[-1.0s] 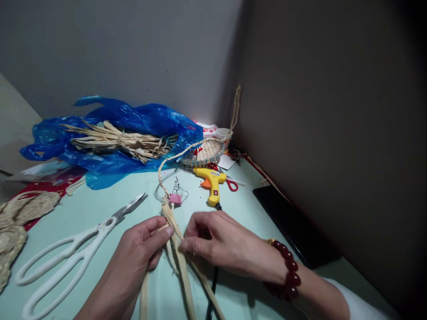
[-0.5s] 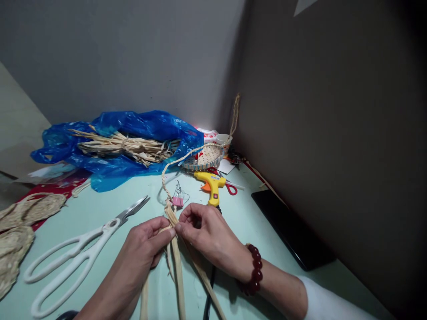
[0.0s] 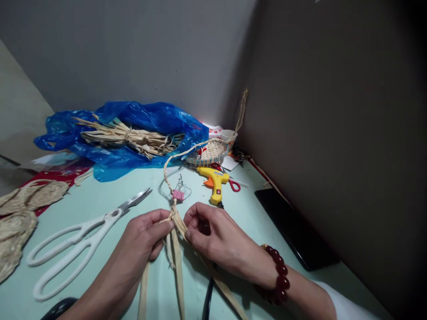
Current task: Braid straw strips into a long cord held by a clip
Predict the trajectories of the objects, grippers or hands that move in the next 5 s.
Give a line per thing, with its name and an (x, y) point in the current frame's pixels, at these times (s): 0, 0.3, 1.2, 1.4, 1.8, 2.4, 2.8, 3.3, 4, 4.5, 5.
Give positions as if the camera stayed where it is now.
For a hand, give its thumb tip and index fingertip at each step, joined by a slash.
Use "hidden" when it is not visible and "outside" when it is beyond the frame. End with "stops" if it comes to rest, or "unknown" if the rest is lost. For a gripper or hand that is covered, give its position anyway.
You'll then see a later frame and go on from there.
left hand: (179, 217)/(178, 226) (183, 220)/(183, 225) (181, 223)/(175, 230) (184, 221)/(175, 229) (183, 218)/(174, 231) (186, 230)/(178, 232) (185, 226)/(173, 234) (189, 223)/(189, 229) (192, 230)/(186, 226) (189, 226)/(183, 233) unknown
right hand: (191, 231)/(188, 232) (194, 237)/(193, 239) (182, 224)/(188, 228) (176, 222)/(182, 221) (179, 221)/(182, 220) (183, 220)/(186, 221) (182, 223)/(180, 227) (186, 210)/(191, 215) (184, 216)/(188, 213) (187, 223)/(193, 220) (192, 220)/(196, 212)

